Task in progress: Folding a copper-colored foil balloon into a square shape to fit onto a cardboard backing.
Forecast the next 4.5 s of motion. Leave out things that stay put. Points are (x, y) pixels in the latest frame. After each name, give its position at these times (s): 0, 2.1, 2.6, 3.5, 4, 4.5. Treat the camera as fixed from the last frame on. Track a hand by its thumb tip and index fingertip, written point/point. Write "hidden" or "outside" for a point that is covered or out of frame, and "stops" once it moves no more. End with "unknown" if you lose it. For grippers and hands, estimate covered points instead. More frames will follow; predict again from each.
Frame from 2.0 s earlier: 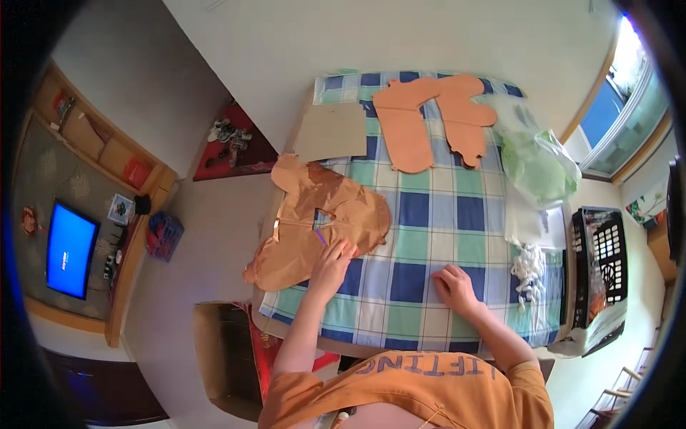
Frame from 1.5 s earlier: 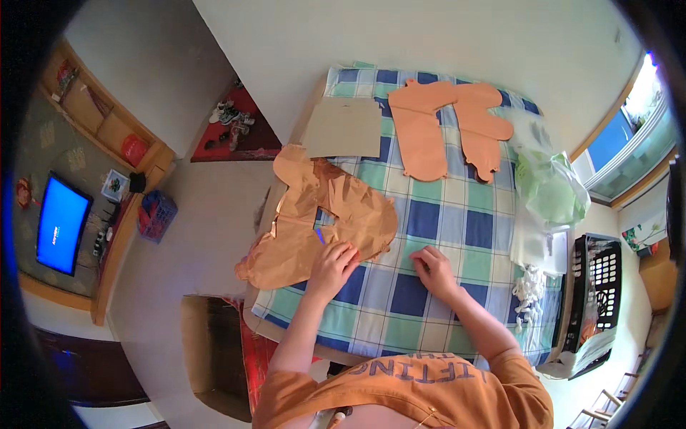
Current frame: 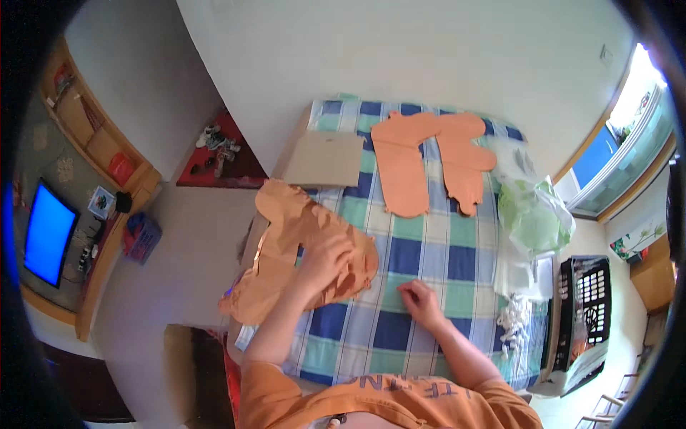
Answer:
copper foil letter A balloon: (302, 252) (201, 238) (197, 191) (423, 301) stops
left hand: (350, 258)/(350, 246) (142, 241)/(147, 234) (188, 209)/(184, 197) (411, 367)/(420, 358) (422, 378)/(433, 362) outside
right hand: (404, 294)/(401, 291) (369, 291)/(361, 281) (373, 289)/(368, 273) (463, 300)/(484, 276) (486, 308)/(497, 290) (467, 213)/(466, 206)

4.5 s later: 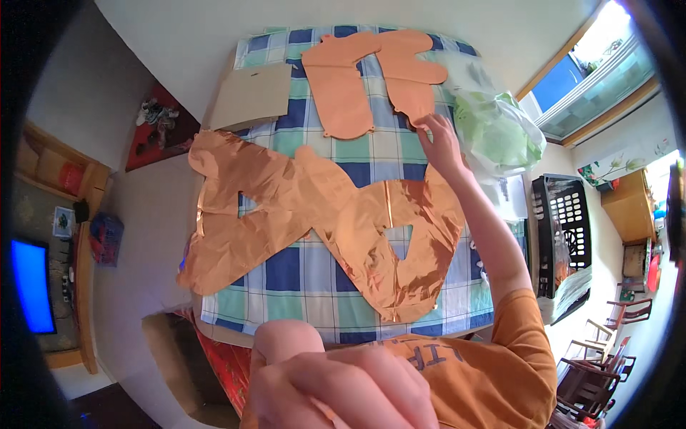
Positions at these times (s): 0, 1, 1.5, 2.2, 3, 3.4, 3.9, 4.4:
copper foil letter A balloon: (388, 236) (388, 236) (388, 236) (356, 222) (328, 215) stops
copper foil branched letter balloon: (411, 77) (404, 80) (423, 56) (404, 201) (400, 219) (400, 218) (401, 226) (400, 224)
left hand: outside (266, 406)/(260, 403) (275, 303)/(275, 304) (362, 277)/(362, 251) (382, 287)/(388, 265) (380, 288)/(386, 271) (381, 288)/(388, 267) (378, 281)/(381, 261)
right hand: (419, 129)/(416, 122) (407, 101)/(412, 99) (444, 56)/(445, 59) (404, 251)/(406, 246) (406, 253)/(405, 234) (415, 251)/(410, 235) stops

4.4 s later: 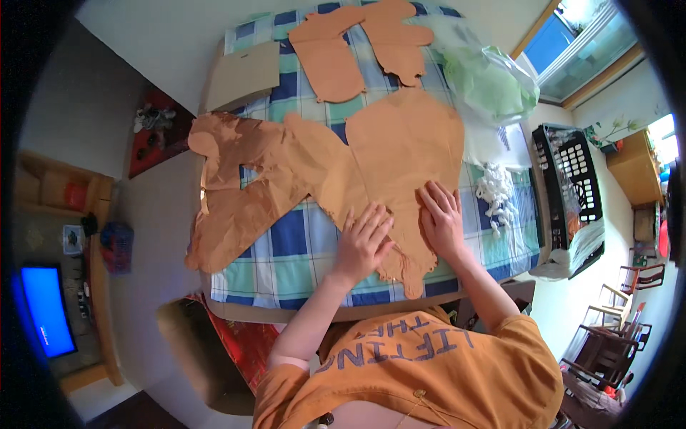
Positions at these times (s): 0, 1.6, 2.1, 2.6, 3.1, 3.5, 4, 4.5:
copper foil branched letter balloon: (405, 180) (400, 193) stops
copper foil long hooked balloon: (327, 59) (324, 51) (325, 51) (326, 50) (338, 16) (340, 28) (399, 8) (459, 118)
left hand: (388, 239)/(389, 218) (340, 108)/(340, 106) (342, 104)/(342, 101) (333, 87)/(332, 83) (332, 90)/(334, 71) (330, 17)/outside outside outside
right hand: (427, 209)/(421, 189) (347, 88)/(345, 86) (347, 87)/(346, 88) (348, 87)/(347, 84) (362, 25)/(359, 20) outside outside unknown

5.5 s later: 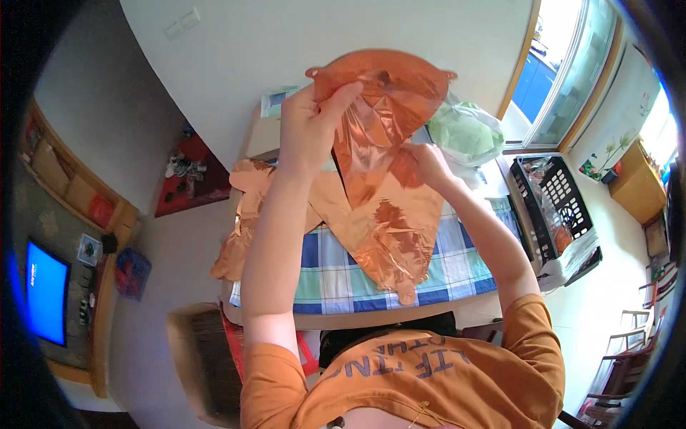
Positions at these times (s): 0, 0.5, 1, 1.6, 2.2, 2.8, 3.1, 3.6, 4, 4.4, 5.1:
copper foil long hooked balloon: (375, 123) (389, 203) (396, 211) (396, 213) (405, 218) stops
left hand: (353, 85)/(358, 87) (394, 260)/(400, 251) (394, 271)/(402, 263) (407, 229)/(399, 208) (367, 232)/(361, 212) (391, 242)/(389, 222) (405, 254)/(404, 231) (405, 254)/(404, 232) (404, 254)/(405, 231) (407, 259)/(411, 236) unknown
right hand: (404, 160)/(400, 154) (419, 182)/(414, 169) (425, 211)/(423, 198) (426, 211)/(424, 199) (421, 213)/(420, 199) stops

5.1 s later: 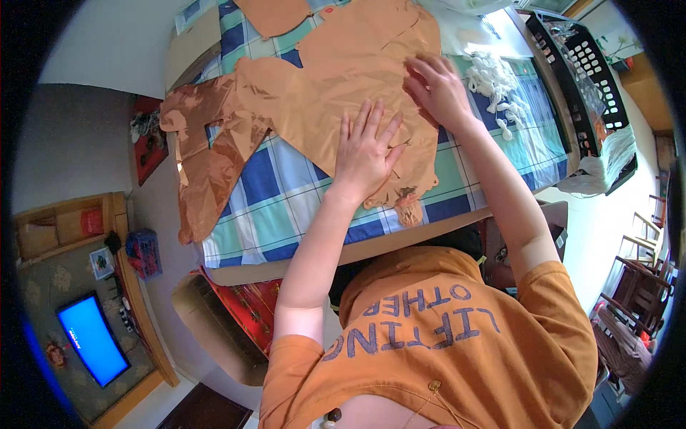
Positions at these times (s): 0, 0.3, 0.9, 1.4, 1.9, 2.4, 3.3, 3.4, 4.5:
copper foil long hooked balloon: (379, 94) (382, 94) (378, 99) (381, 100) (385, 93) (384, 89) (375, 87) (371, 88) (379, 110)
right hand: (412, 77)/(413, 60) (415, 75)/(425, 68) (406, 109)/(392, 85) (403, 113)/(391, 92) (402, 55)/(403, 45) outside (384, 14)/outside (381, 14)/outside (373, 59)/(368, 42)

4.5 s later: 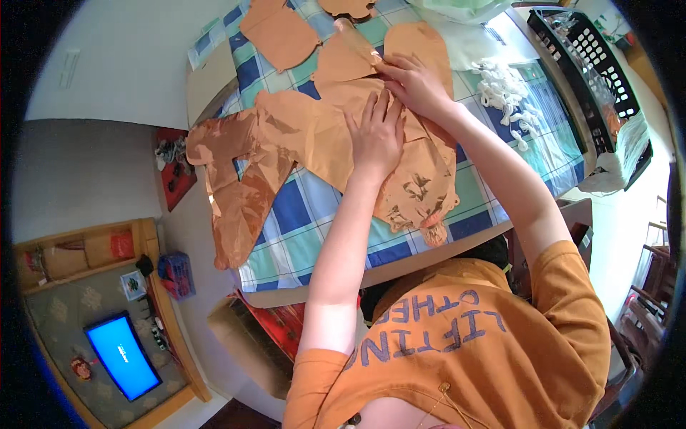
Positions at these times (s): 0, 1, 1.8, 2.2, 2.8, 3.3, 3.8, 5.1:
copper foil letter A balloon: (327, 139) (327, 139) (327, 139) (396, 133) (390, 134) (392, 131) (392, 127) (381, 127)
copper foil long hooked balloon: (399, 139) (401, 138) (394, 139) (402, 155) (399, 162) (405, 166) stops
left hand: (401, 120)/(398, 98) (394, 85)/(391, 68) (378, 76)/(370, 59) (383, 93)/(373, 71) (382, 97)/(374, 73) (384, 93)/(374, 71) (370, 85)/(360, 66) (349, 94)/(331, 64)
right hand: (389, 81)/(382, 64) (397, 87)/(385, 67) (396, 88)/(383, 68) (425, 79)/(425, 53) (400, 99)/(389, 69) (404, 100)/(391, 80) (408, 107)/(401, 100) (400, 98)/(385, 85)

